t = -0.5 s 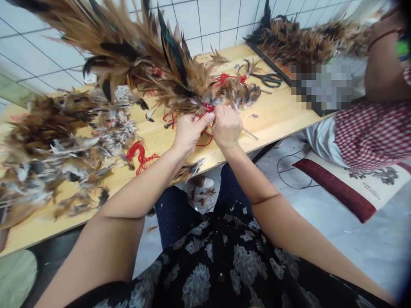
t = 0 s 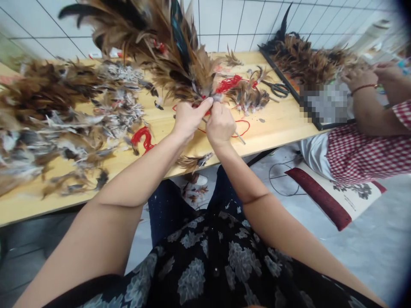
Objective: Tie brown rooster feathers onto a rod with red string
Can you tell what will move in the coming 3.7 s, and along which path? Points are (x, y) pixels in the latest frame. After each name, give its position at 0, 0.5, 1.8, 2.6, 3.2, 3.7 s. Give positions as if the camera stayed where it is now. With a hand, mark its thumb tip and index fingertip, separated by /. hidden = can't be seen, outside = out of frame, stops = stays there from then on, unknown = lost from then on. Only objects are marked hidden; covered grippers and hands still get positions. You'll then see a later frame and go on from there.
brown feather duster on a rod: (161, 44) (198, 29) (193, 23) (157, 38) (172, 5) outside
long red string: (205, 127) (210, 124) (211, 125) (202, 122) (202, 123) (208, 119)
left hand: (213, 96)/(206, 104) (213, 100)/(209, 109) (210, 104)/(211, 96) (206, 86)/(198, 90) (209, 78)/(201, 89) (220, 77)/(207, 83)
right hand: (212, 106)/(210, 109) (222, 92)/(219, 95) (220, 90)/(212, 90) (193, 99)/(196, 106) (188, 85)/(203, 96) (202, 77)/(212, 93)

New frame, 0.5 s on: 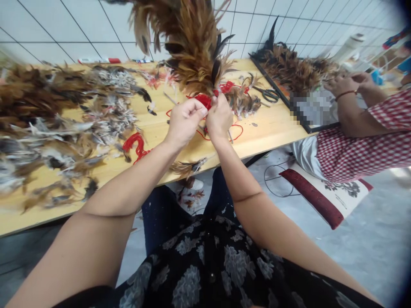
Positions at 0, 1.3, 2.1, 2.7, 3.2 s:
brown feather duster on a rod: (189, 38) (184, 32) (149, 46) (163, 16) (180, 4)
long red string: (204, 128) (205, 130) (196, 127) (196, 128) (202, 124)
left hand: (206, 106)/(202, 115) (203, 110)/(204, 102) (198, 93)/(191, 96) (202, 85)/(193, 95) (212, 83)/(199, 89)
right hand: (215, 97)/(212, 100) (213, 96)/(205, 95) (187, 104)/(190, 112) (180, 91)/(196, 102) (194, 84)/(205, 99)

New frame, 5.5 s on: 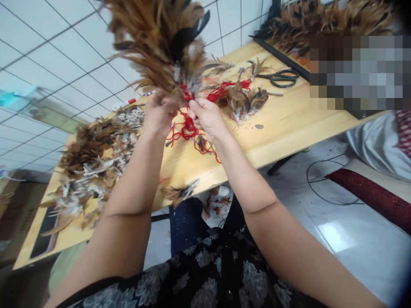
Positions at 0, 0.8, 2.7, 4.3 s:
brown feather duster on a rod: (164, 41) (124, 61) (88, 48) (153, 29)
long red string: (189, 135) (186, 138) (185, 139) (196, 143)
left hand: (179, 90)/(168, 104) (173, 104)/(166, 108) (172, 112)/(162, 117) (179, 124)/(182, 131)
right hand: (183, 96)/(190, 107) (180, 110)/(180, 117) (171, 116)/(180, 124) (191, 90)/(204, 109)

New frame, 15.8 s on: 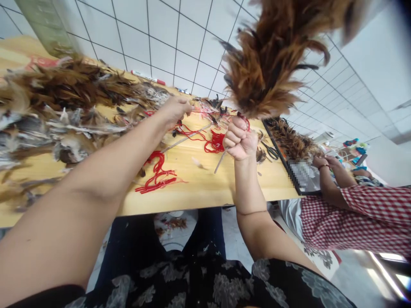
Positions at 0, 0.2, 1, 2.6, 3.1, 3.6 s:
brown feather duster on a rod: (276, 47) (277, 58) (230, 79) hidden (208, 100) (217, 79)
long red string: (196, 120) (194, 129) (202, 138) hidden (204, 139) (208, 140)
left hand: (194, 109)/(187, 108) (195, 116)/(186, 114) (220, 127)/(213, 130) unknown
right hand: (234, 117)/(242, 127) (238, 118)/(245, 125) (218, 119)/(225, 129) unknown

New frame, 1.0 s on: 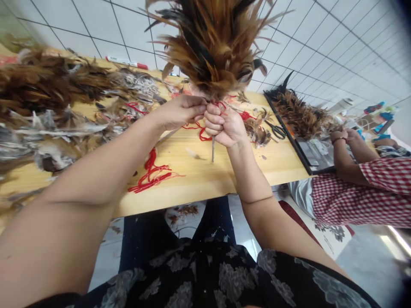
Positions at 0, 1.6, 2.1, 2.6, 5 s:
brown feather duster on a rod: (212, 41) hidden (194, 78) (201, 47) (182, 47)
long red string: (193, 126) hidden (197, 127) (202, 127) (190, 128)

